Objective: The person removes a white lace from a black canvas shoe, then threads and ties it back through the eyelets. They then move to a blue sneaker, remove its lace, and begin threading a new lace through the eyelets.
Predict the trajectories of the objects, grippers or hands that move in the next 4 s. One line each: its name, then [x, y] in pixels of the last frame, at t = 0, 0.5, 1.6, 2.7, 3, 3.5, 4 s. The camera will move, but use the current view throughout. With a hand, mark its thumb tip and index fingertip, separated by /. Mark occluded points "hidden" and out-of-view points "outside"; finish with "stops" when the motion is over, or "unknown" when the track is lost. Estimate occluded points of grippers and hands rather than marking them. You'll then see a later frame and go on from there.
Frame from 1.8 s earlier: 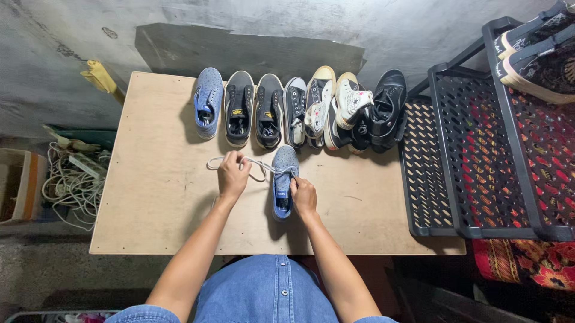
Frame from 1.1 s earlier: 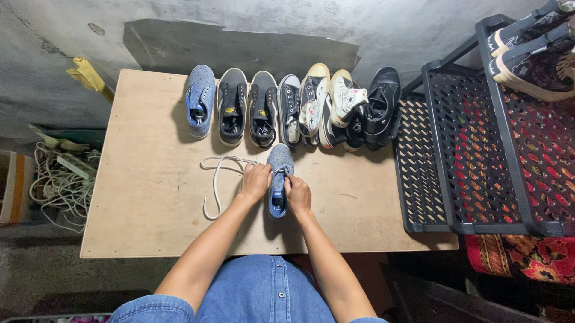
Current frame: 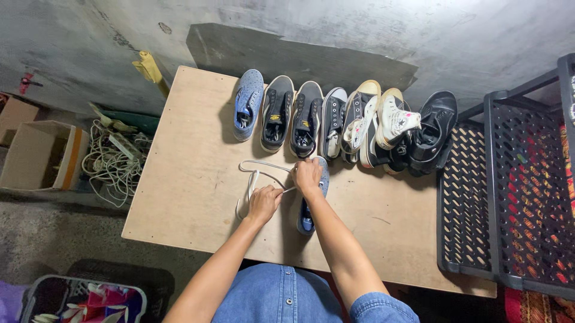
white shoelace: [267, 178] [267, 173] [266, 179] [317, 186] stops
left hand: [281, 195]/[281, 191] [291, 167]/[288, 155] [316, 188]/[315, 185] [306, 188]/[305, 161] [305, 189]/[307, 174] stops
right hand: [295, 170]/[297, 167] [299, 157]/[301, 156] [324, 190]/[321, 188] [393, 165]/[390, 163] [331, 191]/[331, 186] [367, 177]/[366, 177] [339, 187]/[345, 172]

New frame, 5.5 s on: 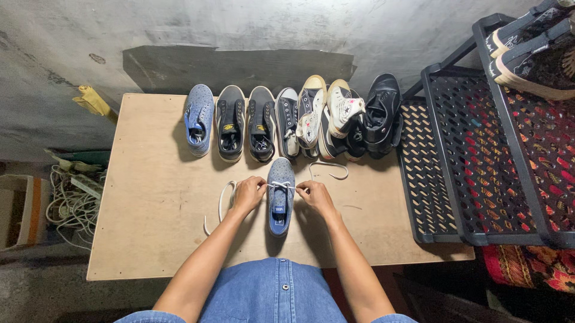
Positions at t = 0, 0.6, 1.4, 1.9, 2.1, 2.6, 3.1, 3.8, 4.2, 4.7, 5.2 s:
white shoelace: [281, 185] [281, 188] [273, 187] [269, 190] [270, 190] [255, 186] [266, 187] [259, 189] [267, 187] [269, 186] [262, 188]
left hand: [267, 186]/[265, 183] [270, 183]/[267, 175] [267, 196]/[267, 191] [265, 192]/[269, 191] [266, 193]/[266, 193] [230, 170]/[230, 168] [263, 191]/[264, 186] [250, 192]/[249, 189] [263, 193]/[264, 183] [264, 187]/[261, 186] [258, 192]/[257, 179]
right hand: [298, 190]/[298, 187] [330, 178]/[332, 177] [279, 193]/[279, 189] [275, 195]/[274, 191] [274, 196]/[274, 191] [281, 197]/[286, 180] [282, 197]/[289, 187] stops

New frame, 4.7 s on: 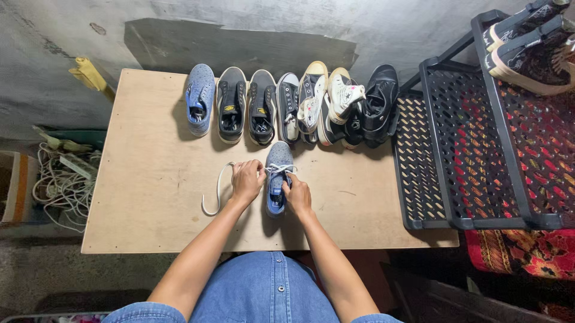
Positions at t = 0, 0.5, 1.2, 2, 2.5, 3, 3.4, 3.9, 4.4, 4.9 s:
white shoelace: [268, 169] [262, 170] [265, 168] [250, 185] [253, 169] [262, 164] [260, 149] [251, 151] [247, 178] [240, 179]
left hand: [263, 170]/[260, 169] [258, 175]/[257, 161] [259, 165]/[256, 163] [249, 188]/[248, 189] [252, 180]/[251, 188] [221, 120]/[230, 118] [198, 103]/[205, 102] [183, 81]/[185, 66] [256, 129]/[259, 122] [281, 179]/[280, 179]
right hand: [284, 182]/[288, 174] [283, 181]/[287, 175] [286, 181]/[289, 175] [269, 166]/[270, 165] [267, 149]/[266, 150] [273, 151]/[274, 151] [289, 157]/[292, 160] [275, 155]/[274, 155] [282, 184]/[289, 171] [295, 180]/[291, 177]

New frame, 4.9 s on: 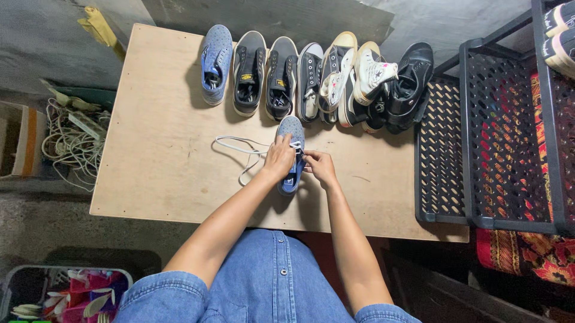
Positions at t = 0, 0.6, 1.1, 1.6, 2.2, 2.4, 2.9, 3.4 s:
white shoelace: [249, 152] [250, 153] [246, 152] [299, 147] [283, 146] [281, 146] [301, 144] [289, 144]
left hand: [291, 155]/[290, 155] [295, 154]/[293, 155] [290, 160]/[291, 146] [283, 157]/[274, 143] [281, 154]/[276, 151] stops
right hand: [305, 157]/[301, 154] [304, 155]/[301, 154] [307, 147]/[306, 147] [374, 114]/[373, 112] [295, 155]/[295, 146] [300, 147]/[301, 145] [342, 128]/[347, 119] [297, 152]/[296, 146]

